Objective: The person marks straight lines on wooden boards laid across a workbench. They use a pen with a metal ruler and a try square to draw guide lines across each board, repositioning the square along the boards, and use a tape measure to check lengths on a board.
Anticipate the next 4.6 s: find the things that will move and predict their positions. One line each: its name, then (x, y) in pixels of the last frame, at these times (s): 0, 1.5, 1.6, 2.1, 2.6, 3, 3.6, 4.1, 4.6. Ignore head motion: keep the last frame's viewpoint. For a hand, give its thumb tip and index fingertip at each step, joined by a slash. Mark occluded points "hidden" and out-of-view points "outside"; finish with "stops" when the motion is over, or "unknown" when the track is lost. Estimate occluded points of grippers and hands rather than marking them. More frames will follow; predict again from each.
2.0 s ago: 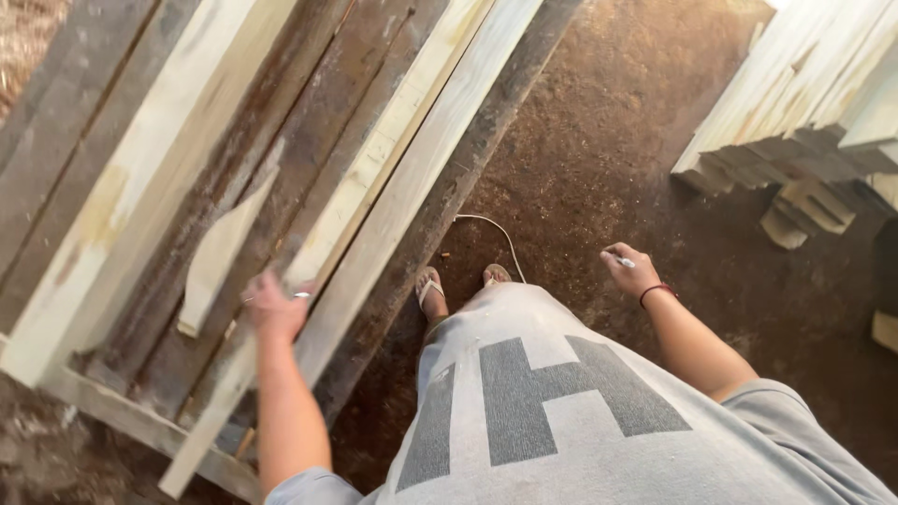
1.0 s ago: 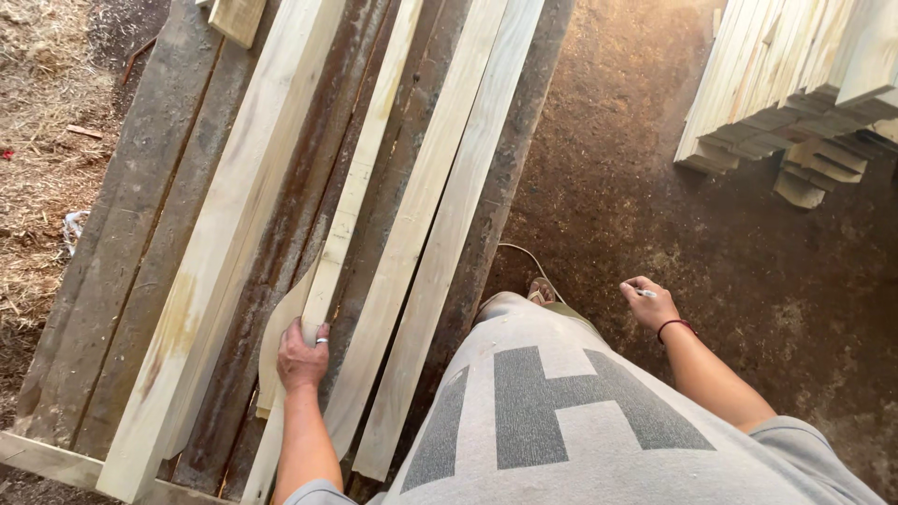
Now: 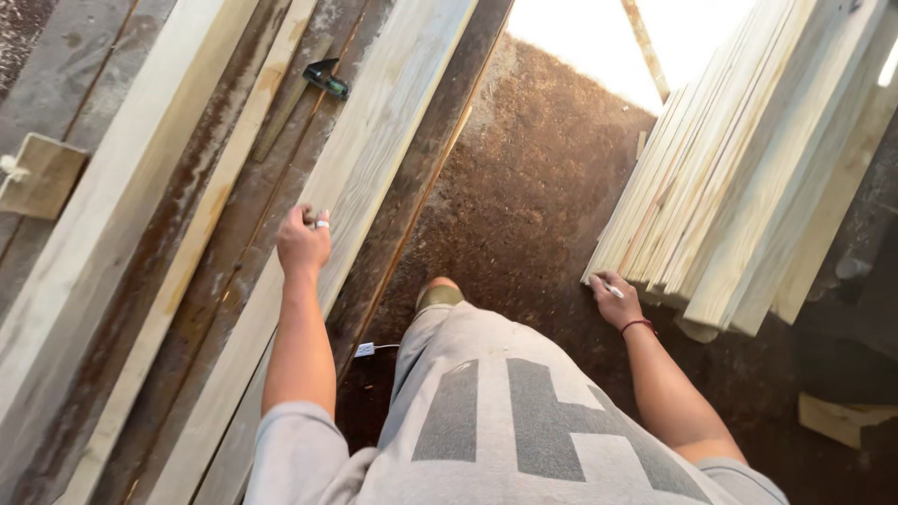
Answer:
white pen with black tip: (610, 288) outside outside outside outside stops
metal combination square with black head: (302, 95) outside outside outside outside outside stops
left hand: (327, 205)/(308, 200) (501, 43)/(480, 32) (505, 41)/(484, 31) (499, 40)/(482, 25) (501, 39)/(481, 22) (505, 33)/(484, 15) (509, 25)/(489, 6) (505, 35)/(485, 17) (506, 32)/(488, 14)
right hand: (588, 272)/(591, 272) outside outside outside outside stops

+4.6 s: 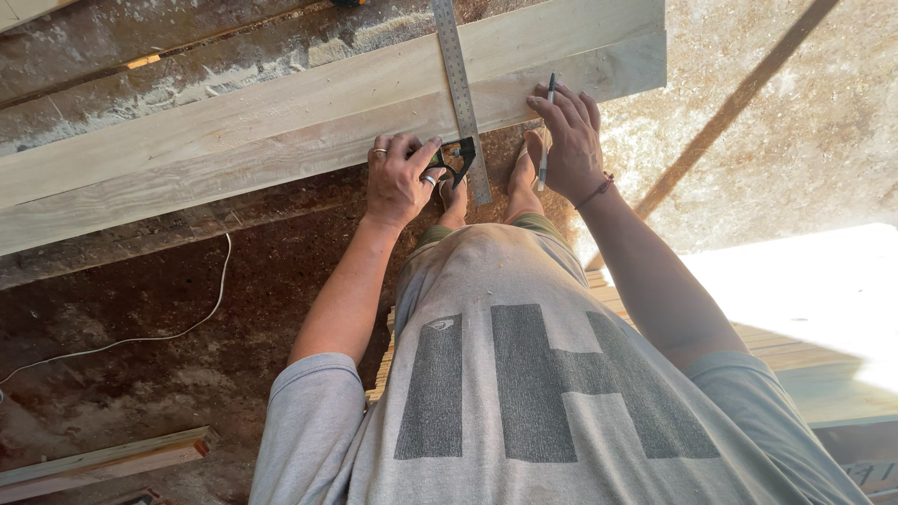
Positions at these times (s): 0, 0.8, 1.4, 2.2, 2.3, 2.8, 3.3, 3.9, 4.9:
white pen with black tip: (544, 132) (545, 132) (543, 119) (514, 72) (514, 71) (510, 63) (511, 83) (530, 163) (515, 116)
right hand: (532, 134)/(531, 101) (531, 134)/(530, 101) (520, 100)/(512, 80) (489, 56)/(495, 45) (490, 55)/(496, 43) (486, 49)/(490, 37) (489, 70)/(496, 63) (506, 151)/(511, 148) (492, 105)/(498, 100)

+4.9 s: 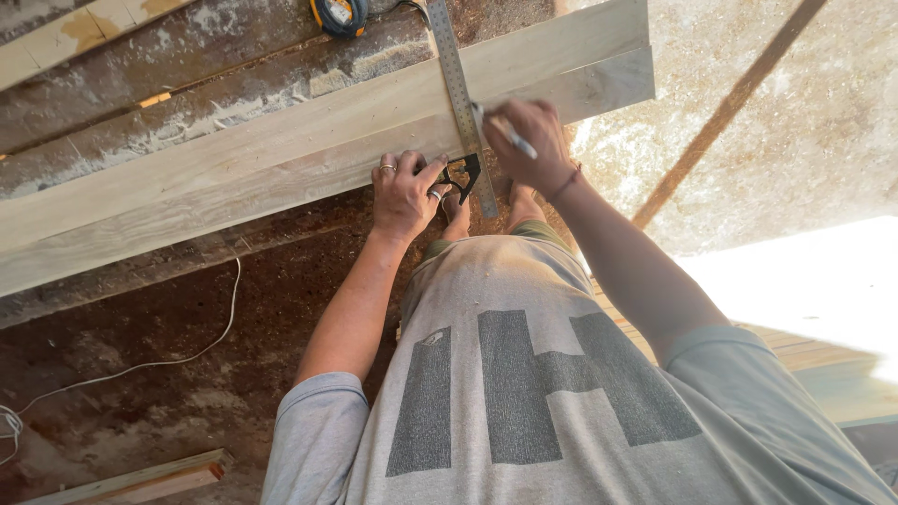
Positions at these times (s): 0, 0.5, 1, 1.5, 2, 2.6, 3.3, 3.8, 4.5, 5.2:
white pen with black tip: (508, 133) (557, 175) (523, 182) (500, 184) (496, 183) (498, 184) (448, 111) (439, 97) (446, 140) (420, 34)
metal combination square with black head: (464, 121) (425, 129) (403, 137) (415, 135) stops
left hand: (446, 189)/(446, 159) (414, 197)/(401, 172) (393, 205)/(383, 178) (401, 201)/(394, 171) stops
right hand: (485, 124)/(491, 119) (526, 169)/(530, 163) (495, 180)/(498, 170) (478, 185)/(477, 172) (475, 182)/(474, 170) (476, 184)/(475, 171) (435, 110)/(432, 90) (426, 96)/(423, 76) (431, 136)/(430, 124) (390, 26)/(397, 29)

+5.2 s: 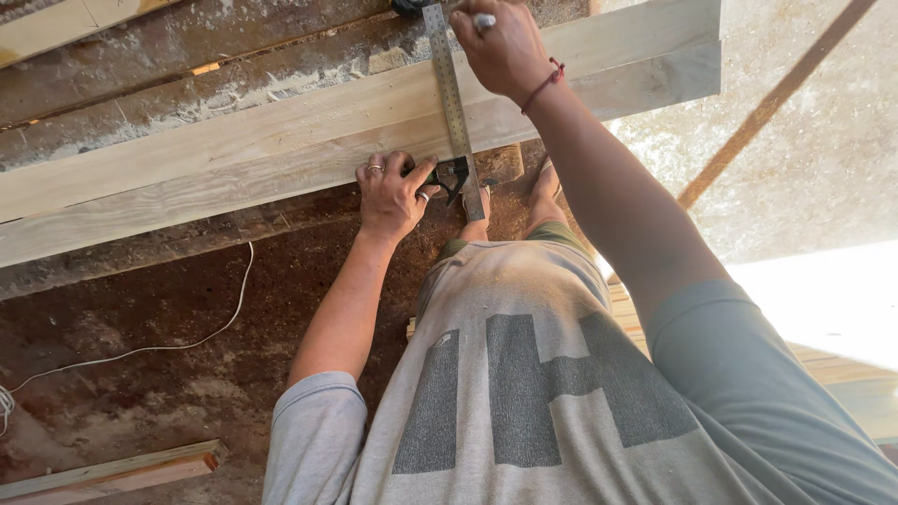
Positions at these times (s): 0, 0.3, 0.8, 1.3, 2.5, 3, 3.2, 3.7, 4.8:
white pen with black tip: (480, 21) (492, 141) (594, 179) (599, 153) (552, 75) (568, 107) (557, 129) (485, 147) (469, 143)
metal combination square with black head: (456, 123) (456, 123) (496, 116) (515, 113) (513, 110) (493, 115) (438, 124) (433, 127) (433, 130)
left hand: (438, 190)/(435, 158) (438, 190)/(435, 160) (471, 181)/(472, 150) (490, 175)/(490, 143) (492, 174)/(494, 137) (476, 175)/(472, 140) (425, 186)/(417, 155) (417, 191)/(412, 159) (417, 191)/(412, 161)
right hand: (452, 11)/(456, 16) (475, 140)/(473, 126) (576, 177)/(573, 158) (581, 147)/(578, 138) (540, 69)/(535, 76) (552, 100)/(549, 95) (540, 122)/(536, 115) (471, 146)/(466, 129) (458, 142)/(452, 124)

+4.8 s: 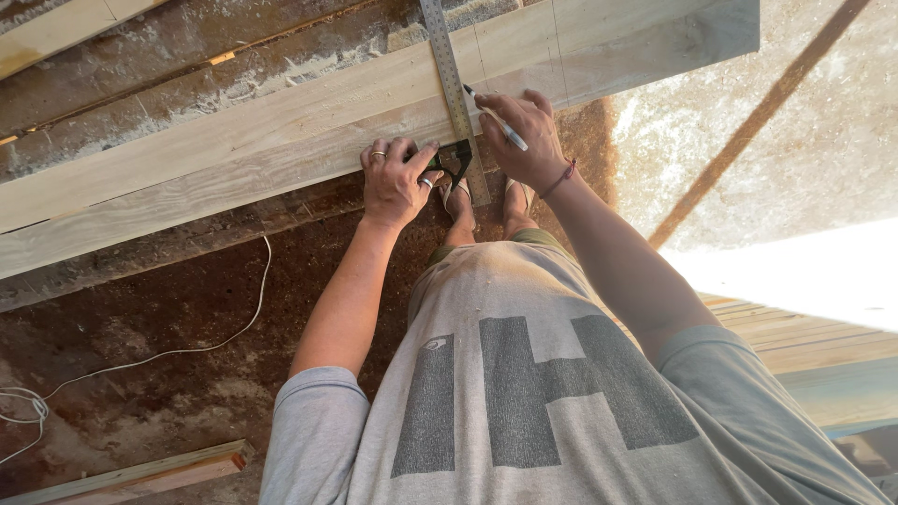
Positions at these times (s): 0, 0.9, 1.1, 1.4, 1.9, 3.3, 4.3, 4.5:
white pen with black tip: (497, 119) (497, 120) (505, 119) (494, 135) (466, 130) (456, 127) (475, 126) (473, 139)
metal combination square with black head: (457, 109) (457, 108) (454, 110) (414, 119) (420, 118) (421, 117) (418, 117) (380, 126)
left hand: (442, 175)/(437, 143) (443, 174)/(439, 140) (439, 173)/(433, 141) (403, 184)/(394, 153) (408, 184)/(401, 153) (412, 181)/(405, 150) (406, 181)/(399, 149) (372, 192)/(361, 162)
right hand: (485, 120)/(478, 101) (486, 119)/(477, 107) (494, 116)/(486, 105) (481, 133)/(474, 117) (453, 130)/(447, 112) (446, 131)/(439, 111) (462, 125)/(454, 110) (458, 136)/(452, 120)

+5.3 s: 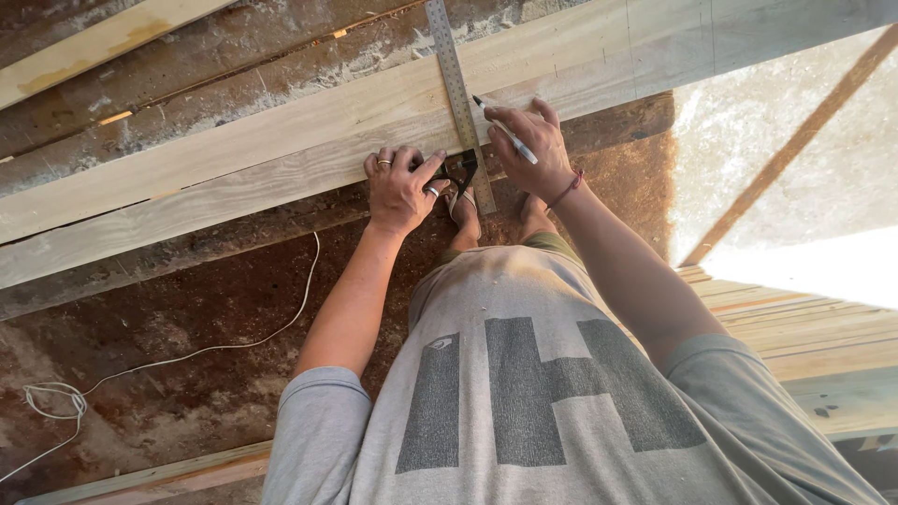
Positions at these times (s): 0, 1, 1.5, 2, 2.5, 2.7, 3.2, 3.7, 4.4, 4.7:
white pen with black tip: (507, 132) (502, 133) (501, 132) (501, 132) (499, 129) (502, 132) (513, 128) (501, 150) (472, 141) (470, 141)
metal combination square with black head: (463, 116) (463, 118) (465, 117) (463, 117) (463, 118) (463, 117) (465, 116) (430, 125) stops
left hand: (451, 184)/(446, 151) (453, 183)/(447, 150) (453, 182)/(448, 149) (451, 182)/(446, 151) (453, 182)/(447, 150) (451, 183)/(446, 150) (451, 182)/(447, 149) (420, 190)/(413, 159) (426, 189)/(419, 157) (426, 188)/(420, 157)
right hand: (495, 132)/(488, 115) (492, 135)/(487, 117) (491, 135)/(485, 115) (491, 135)/(484, 115) (490, 133)/(483, 116) (491, 131)/(486, 119) (497, 123)/(491, 115) (488, 149)/(483, 132) (460, 141)/(453, 123) (458, 140)/(452, 123)

